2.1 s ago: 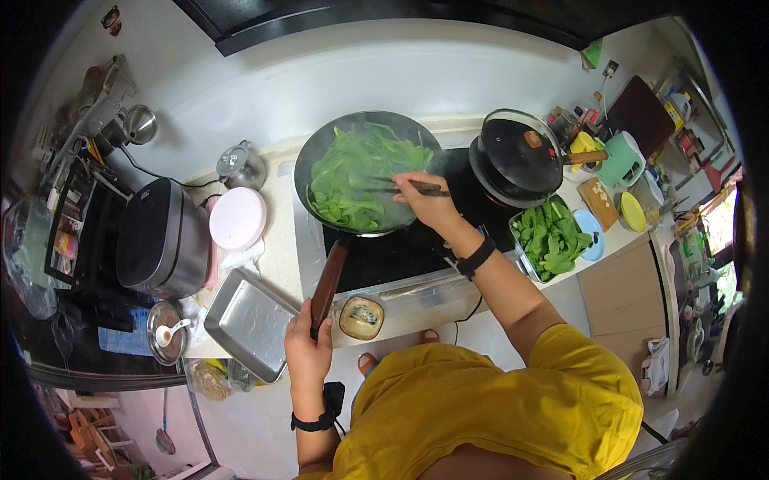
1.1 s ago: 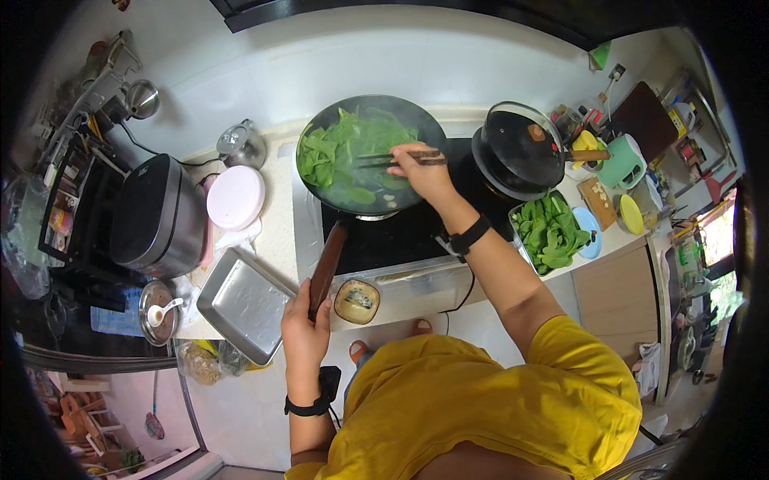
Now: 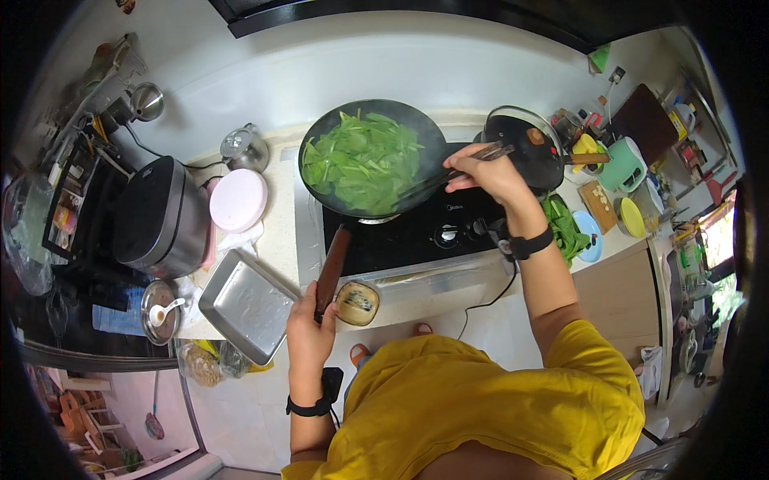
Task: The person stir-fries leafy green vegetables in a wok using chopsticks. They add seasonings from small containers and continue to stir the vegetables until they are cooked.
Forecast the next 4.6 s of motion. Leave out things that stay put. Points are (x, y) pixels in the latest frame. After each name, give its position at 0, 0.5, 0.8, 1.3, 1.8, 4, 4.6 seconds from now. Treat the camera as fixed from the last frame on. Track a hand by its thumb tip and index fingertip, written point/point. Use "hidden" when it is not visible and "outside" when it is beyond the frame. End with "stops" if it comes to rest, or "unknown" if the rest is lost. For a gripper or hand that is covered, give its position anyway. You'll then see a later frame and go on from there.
black wok with wooden handle and greens: (373, 160) (371, 161) (372, 160) (374, 159) (368, 162) (353, 157) (354, 143)
long dark wooden chopsticks: (457, 172) (457, 145) (433, 164) (345, 284) (336, 283) (261, 347) (262, 343)
left hand: (333, 305)/(314, 283) (334, 306)/(316, 283) (349, 310)/(329, 284) (321, 280)/(363, 290) (346, 289)/(365, 301) (275, 354)/(292, 369) (272, 348)/(288, 364)
right hand: (453, 159)/(449, 163) (456, 139)/(449, 139) (429, 169)/(425, 162) (355, 322)/(343, 308) (376, 279)/(378, 272) (440, 277)/(438, 278) (421, 247)/(416, 245)

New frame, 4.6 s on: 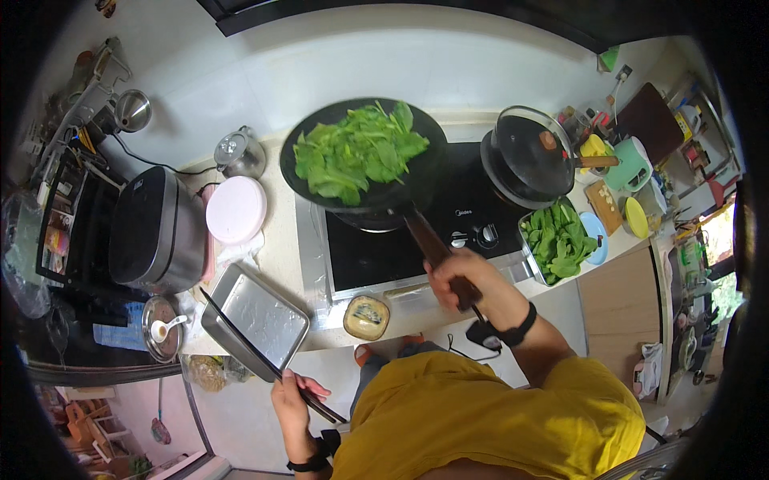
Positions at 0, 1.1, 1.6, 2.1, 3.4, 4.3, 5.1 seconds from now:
black wok with wooden handle and greens: (364, 156) (376, 150) (372, 149) (379, 171) (403, 176) (384, 166) (377, 165)
long dark wooden chopsticks: (272, 364) (294, 366) (287, 365) (314, 320) (480, 195) (441, 175) (473, 174)
left hand: (281, 368)/(299, 382) (308, 377)/(323, 391) (302, 372)/(320, 386) (330, 335)/(342, 356) (438, 290)/(409, 280) (394, 326)/(372, 289) (389, 326)/(367, 288)
right hand: (437, 267)/(431, 264) (460, 286)/(454, 282) (446, 273)/(438, 267) (438, 298)/(433, 292) (500, 215)/(500, 202) (467, 166)/(457, 166) (486, 179)/(480, 171)

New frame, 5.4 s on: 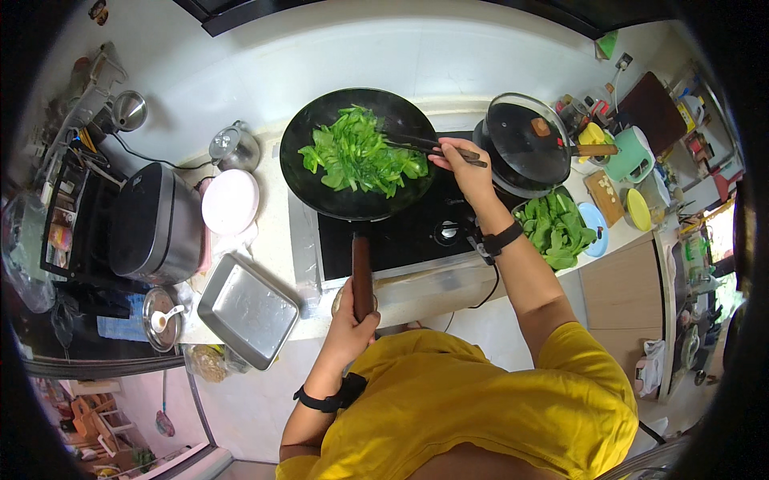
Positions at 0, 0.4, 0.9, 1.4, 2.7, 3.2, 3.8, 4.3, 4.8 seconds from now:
long dark wooden chopsticks: (433, 148) (399, 186) (472, 183) (439, 158) (432, 154) (446, 155) (450, 184) (432, 189) (427, 199)
left hand: (375, 315)/(356, 275) (376, 316)/(358, 275) (385, 309)/(360, 274) (377, 312)/(359, 276) (375, 316)/(360, 277) (373, 314)/(358, 277) (353, 316)/(343, 279) (345, 310)/(326, 280) (312, 317)/(309, 300)
right hand: (446, 143)/(439, 141) (421, 181)/(413, 177) (476, 178)/(467, 168) (444, 153)/(436, 150) (442, 152)/(434, 146) (461, 156)/(454, 153) (464, 180)/(455, 176) (444, 187)/(439, 182) (453, 268)/(455, 237)

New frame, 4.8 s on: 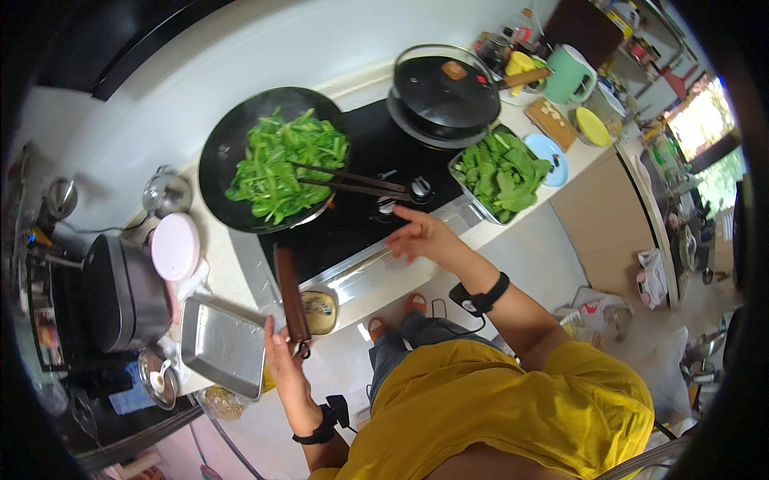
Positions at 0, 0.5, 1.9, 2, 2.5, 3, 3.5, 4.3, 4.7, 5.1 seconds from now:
seasoning jar with blue flip lid: hidden hidden (575, 84) (575, 84) (587, 78) (590, 79) (593, 79) (622, 86) (637, 128) (616, 193)
left hand: (273, 336)/(270, 320) (501, 262)/(504, 251) (573, 88)/(564, 71) (570, 88)/(562, 72) (585, 80)/(579, 71) (587, 81)/(581, 69) (590, 78)/(584, 67) (616, 85)/(615, 91) (634, 131)/(635, 144) (625, 219)/(619, 219)
right hand: (398, 245)/(394, 212) (587, 226)/(579, 223) (653, 182)/(650, 181) (653, 182)/(650, 182) (653, 183)/(650, 183) (652, 183)/(648, 182) (650, 181)/(646, 181) (645, 177)/(642, 177) (643, 163)/(639, 162) (632, 182)/(630, 170)

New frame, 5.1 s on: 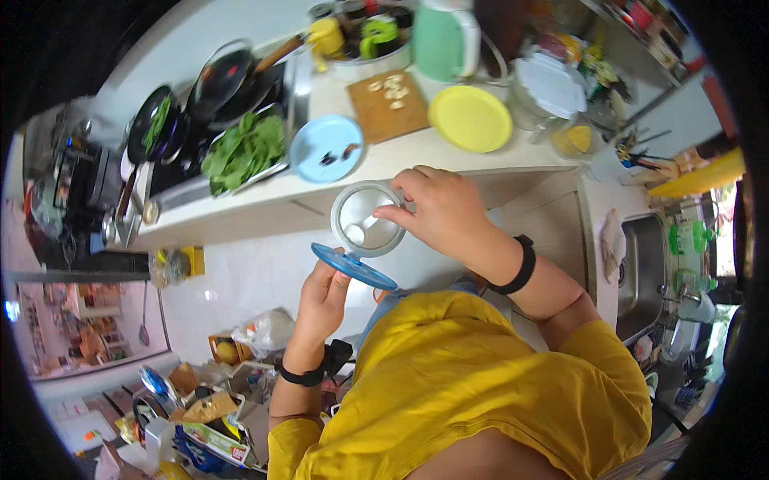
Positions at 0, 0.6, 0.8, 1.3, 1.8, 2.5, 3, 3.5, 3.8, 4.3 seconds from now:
seasoning jar with blue flip lid: (368, 221) (242, 285) (224, 284) (178, 235) (168, 211) (155, 217) (153, 214) stops
small white plastic seasoning spoon: (363, 228) (220, 293) (201, 283) (152, 212) (137, 121) (136, 98) (149, 92) (142, 94) (131, 119) (127, 135)
left hand: (344, 267)/(354, 263) (249, 327)/(254, 320) (231, 322)/(233, 313) (176, 264)/(181, 259) (157, 237)/(163, 232) (140, 237)/(145, 231) (137, 232)/(141, 235) (137, 230)/(144, 228) stops
right hand: (385, 212)/(400, 189) (226, 288)/(229, 278) (201, 270)/(210, 265) (155, 190)/(164, 197) (138, 108)/(144, 116) (136, 91)/(141, 93) (146, 85)/(153, 87) (140, 90)/(147, 89) (130, 114)/(137, 114) (126, 129)/(132, 129)

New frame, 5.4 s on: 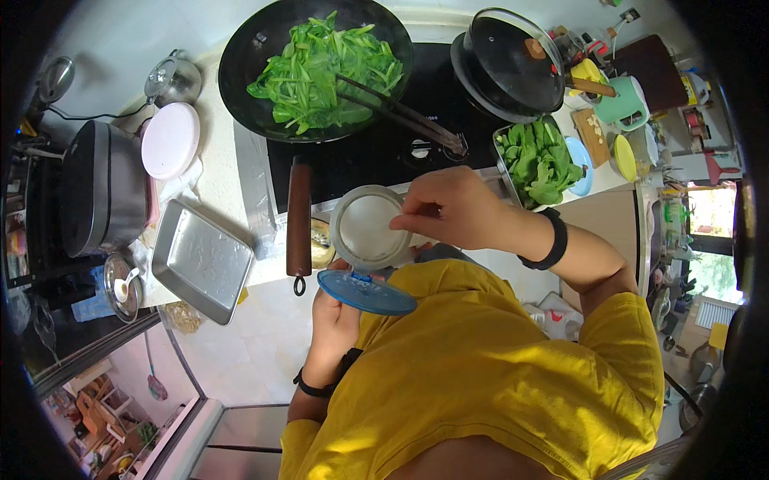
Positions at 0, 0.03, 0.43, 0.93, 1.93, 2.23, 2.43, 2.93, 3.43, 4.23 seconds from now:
seasoning jar with blue flip lid: (371, 228) (371, 228) (372, 229) (363, 224) (370, 234) (400, 232) (461, 227) (616, 233) (670, 186) (660, 136)
small white plastic seasoning spoon: (382, 226) (381, 226) (380, 227) (378, 200) (337, 38) (438, 121) (496, 219) hidden hidden hidden
left hand: (358, 287)/(370, 277) (357, 286)/(370, 277) (356, 284)/(366, 277) (351, 281)/(363, 271) (355, 287)/(361, 275) (384, 279)/(388, 273) (437, 268)/(440, 270) (607, 226)/(601, 242) (664, 187)/(661, 195) (656, 148)/(655, 148)
right hand: (398, 221)/(415, 209) (398, 223)/(414, 211) (396, 231)/(409, 218) (406, 181)/(420, 185) (360, 40)/(377, 34) (481, 107)/(496, 118) (515, 222)/(525, 219) (638, 281)/(637, 275) (651, 259)/(648, 257) (659, 143)/(656, 152)

